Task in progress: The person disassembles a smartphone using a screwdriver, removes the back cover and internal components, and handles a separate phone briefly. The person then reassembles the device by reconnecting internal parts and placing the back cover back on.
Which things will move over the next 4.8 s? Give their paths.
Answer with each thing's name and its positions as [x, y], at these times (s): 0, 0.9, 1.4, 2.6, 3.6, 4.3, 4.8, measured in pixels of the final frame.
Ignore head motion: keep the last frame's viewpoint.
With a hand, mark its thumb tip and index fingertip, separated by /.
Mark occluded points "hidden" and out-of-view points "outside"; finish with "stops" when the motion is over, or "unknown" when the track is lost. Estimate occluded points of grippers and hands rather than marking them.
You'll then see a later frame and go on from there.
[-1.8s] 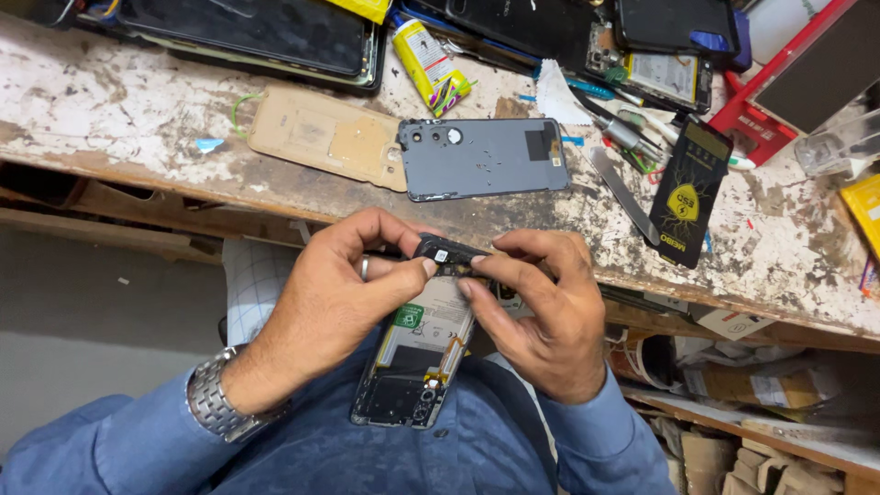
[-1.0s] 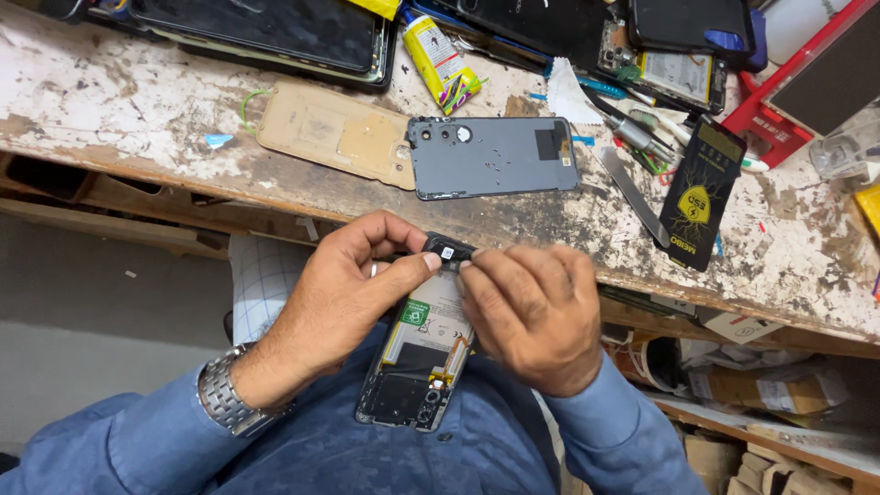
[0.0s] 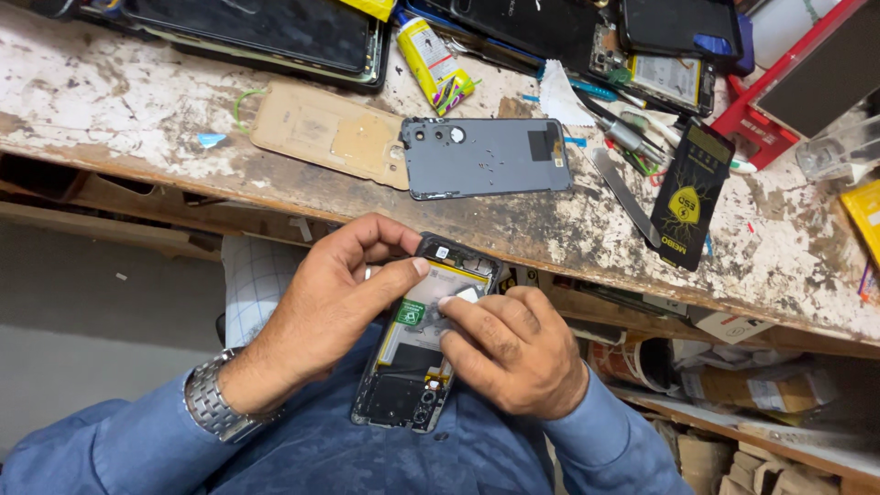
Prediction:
small black speaker module: hidden [581, 241] [606, 237] [600, 244] [594, 246] stops
left hand: [419, 268]/[421, 253] [406, 269]/[404, 247] [406, 272]/[404, 248] [413, 276]/[409, 250] stops
right hand: [460, 351]/[448, 330] [599, 256]/[622, 227] [627, 243]/[628, 232] [614, 250]/[615, 246] [611, 253]/[611, 245] [614, 255]/[612, 245] [617, 256]/[617, 240]

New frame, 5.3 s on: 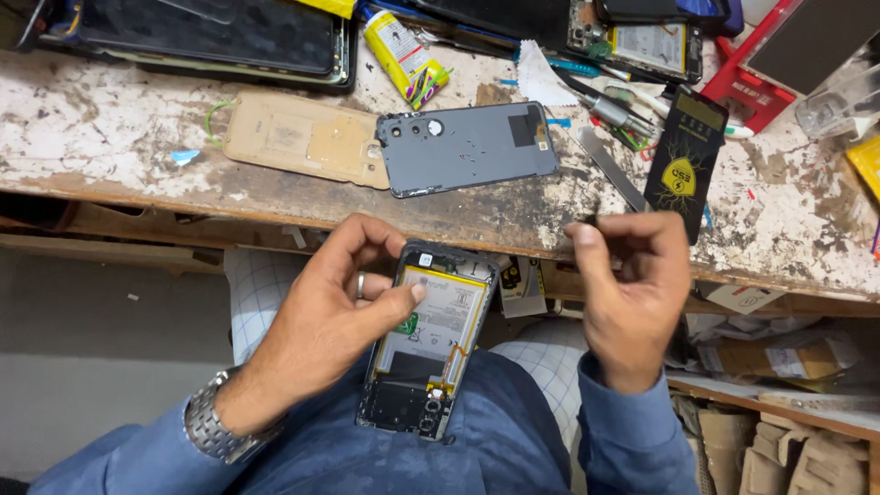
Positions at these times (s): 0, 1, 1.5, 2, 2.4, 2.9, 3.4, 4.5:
opened smartphone with exposed battery: [430, 338] [411, 345] [413, 348] [410, 349] [409, 352] [415, 359] [423, 347] [396, 341]
small black speaker module: [588, 224] [563, 200] [559, 200] [548, 209] [510, 242] [540, 207] [531, 191] [527, 200]
silver precision screwdriver: [613, 113] [613, 113] [613, 113] [613, 113] [613, 113] [613, 113] [613, 113] [685, 89]
left hand: [416, 289]/[403, 259] [387, 253]/[384, 254] [388, 256]/[386, 254] [384, 255]/[382, 259] [382, 255]/[384, 263] [403, 290]/[391, 270] [401, 303]/[393, 269] [417, 280]/[418, 245]
right hand: [587, 228]/[608, 226] [603, 208]/[584, 201] [597, 216]/[578, 203] [573, 227]/[565, 219] [533, 260]/[536, 242] [560, 229]/[574, 218] [577, 180]/[578, 166] [687, 89]/[681, 62]

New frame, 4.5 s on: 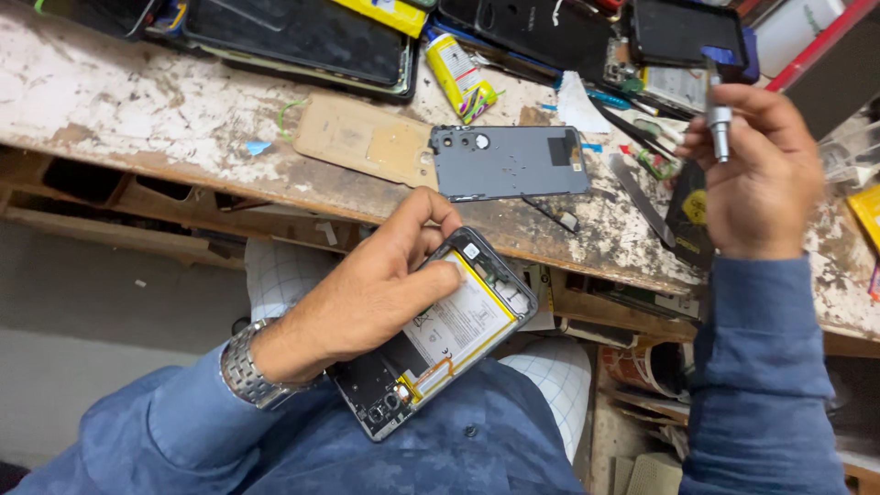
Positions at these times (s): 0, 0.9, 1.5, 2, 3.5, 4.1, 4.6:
opened smartphone with exposed battery: [433, 334] [437, 337] [441, 341] [443, 342] [487, 355] [483, 352] [479, 350]
silver precision screwdriver: [718, 121] [536, 338] [519, 315] [502, 336] [636, 388] [592, 415] [580, 423]
left hand: [458, 277]/[461, 244] [438, 287]/[435, 247] [451, 298]/[442, 251] [445, 302]/[438, 252] [449, 365]/[471, 348] stops
right hand: [722, 121]/[718, 95] [493, 301]/[503, 275] [474, 285]/[484, 269] [472, 293]/[479, 267] [603, 376]/[633, 344] [549, 405]/[578, 372] [529, 409]/[565, 379]

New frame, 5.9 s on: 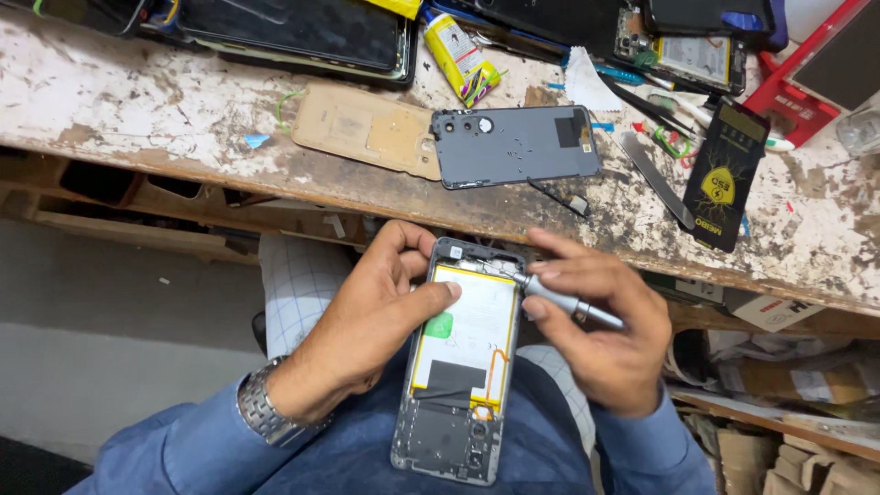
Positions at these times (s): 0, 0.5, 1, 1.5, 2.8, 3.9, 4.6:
opened smartphone with exposed battery: [461, 357] [466, 337] [476, 334] stops
silver precision screwdriver: [557, 298] [532, 293] [518, 285] [495, 276] [508, 290] stops
right hand: [527, 302]/[548, 280] [506, 290]/[527, 276] [498, 287]/[523, 278] [492, 295]/[499, 263] stops

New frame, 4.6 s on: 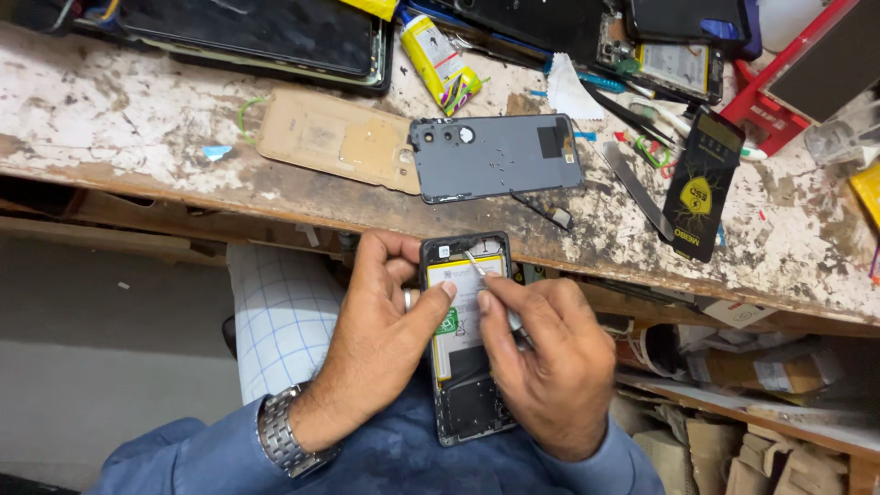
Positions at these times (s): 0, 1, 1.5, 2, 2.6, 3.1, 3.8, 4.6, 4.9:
opened smartphone with exposed battery: [469, 338] [467, 335] [468, 337] [469, 338] [470, 337] [465, 333] [371, 130] [438, 135] [453, 118]
small black speaker module: [547, 212] [547, 212] [547, 212] [547, 212] [547, 212] [547, 212] [547, 212] [578, 218] [584, 200]
silver precision screwdriver: [495, 294] [490, 295] [492, 295] [501, 299] [502, 295] [604, 283] [558, 147] [581, 191] [586, 175]
left hand: [447, 285]/[424, 251] [448, 285]/[424, 251] [446, 285]/[423, 250] [447, 286]/[426, 251] [448, 287]/[425, 252] [444, 285]/[422, 250] [391, 56]/outside [490, 164]/[496, 74] [508, 157]/[513, 68]
right hand: [483, 300]/[492, 276] [484, 301]/[492, 279] [483, 301]/[493, 279] [487, 301]/[495, 280] [486, 298]/[494, 279] [582, 266]/[589, 250] [568, 196]/[553, 166] [561, 234]/[572, 213] [563, 216]/[572, 196]

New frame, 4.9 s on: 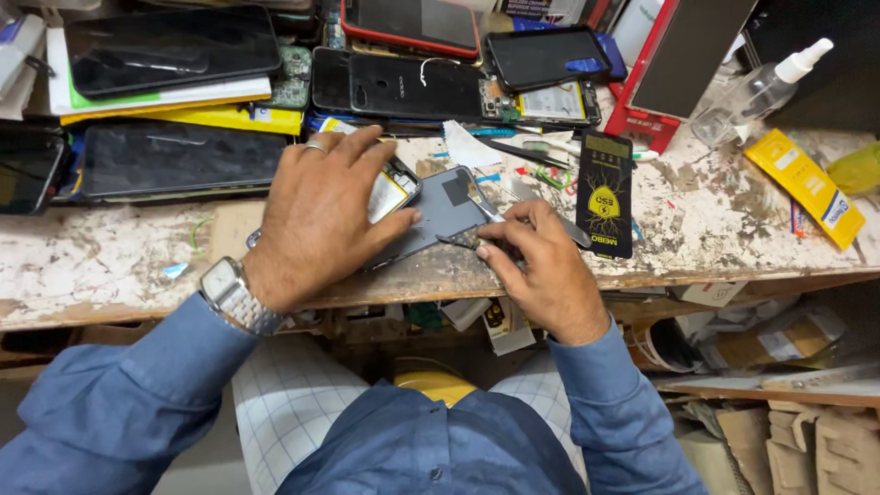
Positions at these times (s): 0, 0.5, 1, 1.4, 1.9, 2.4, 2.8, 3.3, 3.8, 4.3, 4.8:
opened smartphone with exposed battery: [364, 197] [336, 209] stops
small black speaker module: [467, 243] [480, 239] [469, 247] [461, 242] [452, 241] [451, 241] [449, 238] [451, 240] [452, 240] [454, 242] [462, 263]
silver precision screwdriver: [491, 213] [491, 218] [539, 254] [531, 277] [515, 280] [514, 279] [515, 275] [520, 281] [509, 285] [537, 273] [542, 224]
left hand: [412, 218]/[392, 148] [460, 248]/[467, 229] [450, 270]/[446, 257] [440, 274]/[444, 255] [433, 282]/[442, 251] [432, 281]/[442, 251] [433, 282]/[442, 251] [434, 286]/[445, 255] [435, 284]/[444, 253] [445, 277]/[444, 254] [441, 278]/[434, 262]
right hand: [482, 253]/[485, 234] [495, 241]/[494, 229] [521, 257]/[540, 222] [504, 274]/[508, 257] [485, 276]/[490, 264] [484, 276]/[489, 265] [488, 272]/[493, 262] [493, 273]/[499, 263] [479, 278]/[485, 268] [502, 263]/[506, 251] [540, 220]/[526, 189]

